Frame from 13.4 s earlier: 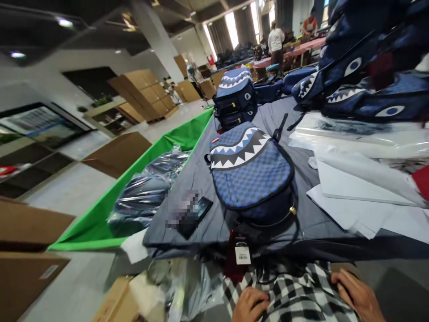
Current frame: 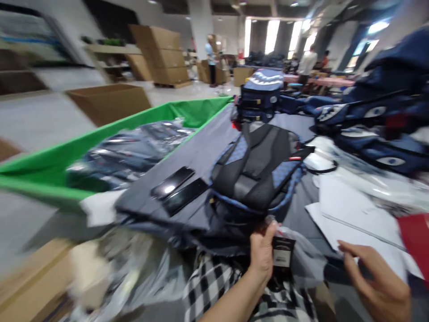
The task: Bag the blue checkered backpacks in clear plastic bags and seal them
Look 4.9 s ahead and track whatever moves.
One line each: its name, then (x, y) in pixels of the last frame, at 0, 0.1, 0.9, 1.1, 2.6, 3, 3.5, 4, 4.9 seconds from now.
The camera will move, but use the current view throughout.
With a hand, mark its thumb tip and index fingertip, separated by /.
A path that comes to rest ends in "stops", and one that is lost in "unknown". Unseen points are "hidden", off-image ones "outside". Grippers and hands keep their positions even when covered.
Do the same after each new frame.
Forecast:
blue checkered shark backpack: (258, 170) (258, 170) (258, 170) (258, 170) hidden hidden hidden (267, 174) (257, 167)
sheet of white tissue paper: (303, 255) (301, 258) (296, 262) (302, 264) hidden hidden hidden hidden hidden
strip of clear tape: hidden hidden outside (354, 258) hidden hidden hidden hidden hidden
left hand: (275, 222)/(275, 223) (274, 223)/(271, 223) (268, 222)/(265, 221) (275, 223)/(270, 225) unknown
right hand: (347, 255)/(342, 246) (427, 262)/(426, 254) outside (371, 250)/(367, 266) unknown

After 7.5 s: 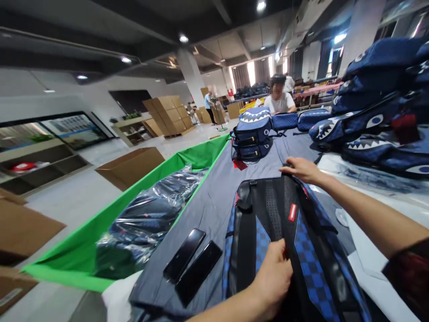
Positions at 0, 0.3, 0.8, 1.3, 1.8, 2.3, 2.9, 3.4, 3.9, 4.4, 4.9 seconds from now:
blue checkered shark backpack: (285, 250) (280, 249) (279, 243) (283, 238) (283, 240) (286, 240) (286, 238) (279, 219) (279, 221) (277, 223) (277, 218)
left hand: (317, 249)/(320, 258) (266, 212)/(257, 203) (261, 192)/(256, 183) (288, 193)/(275, 183) (288, 201)/(279, 190) (291, 203)/(284, 195) (290, 203)/(281, 192) (290, 202)/(279, 189) (340, 242)/(339, 243) (334, 242)/(336, 244) (328, 234)/(331, 229)
right hand: (278, 167)/(286, 168) (272, 187)/(277, 175) (280, 189)/(281, 181) (287, 188)/(284, 182) (310, 185)/(298, 188) (296, 184)/(299, 188) (309, 183)/(300, 188) (301, 180)/(304, 186) (307, 174)/(304, 182) (289, 174)/(291, 181) (257, 179)/(253, 185)

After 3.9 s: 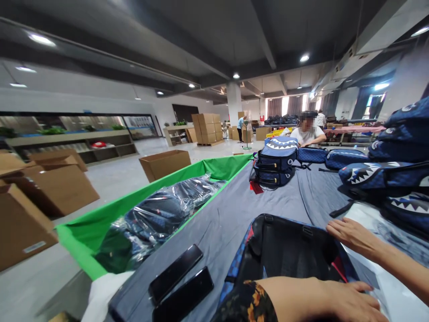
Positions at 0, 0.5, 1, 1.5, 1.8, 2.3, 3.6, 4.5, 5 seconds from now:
blue checkered shark backpack: (290, 277) (287, 279) (287, 271) (284, 275) (285, 293) (290, 313) (286, 284) (286, 310) (280, 294)
left hand: outside outside outside (271, 238)/(272, 225) (264, 258)/(269, 255) (293, 251)/(285, 233) (289, 249)/(291, 233) outside outside
right hand: (334, 226)/(329, 234) (310, 218)/(312, 227) (272, 212)/(266, 217) (293, 246)/(298, 228) (304, 275)/(298, 262) (294, 236)/(297, 238) (256, 217)/(259, 213) (285, 264)/(280, 249) outside

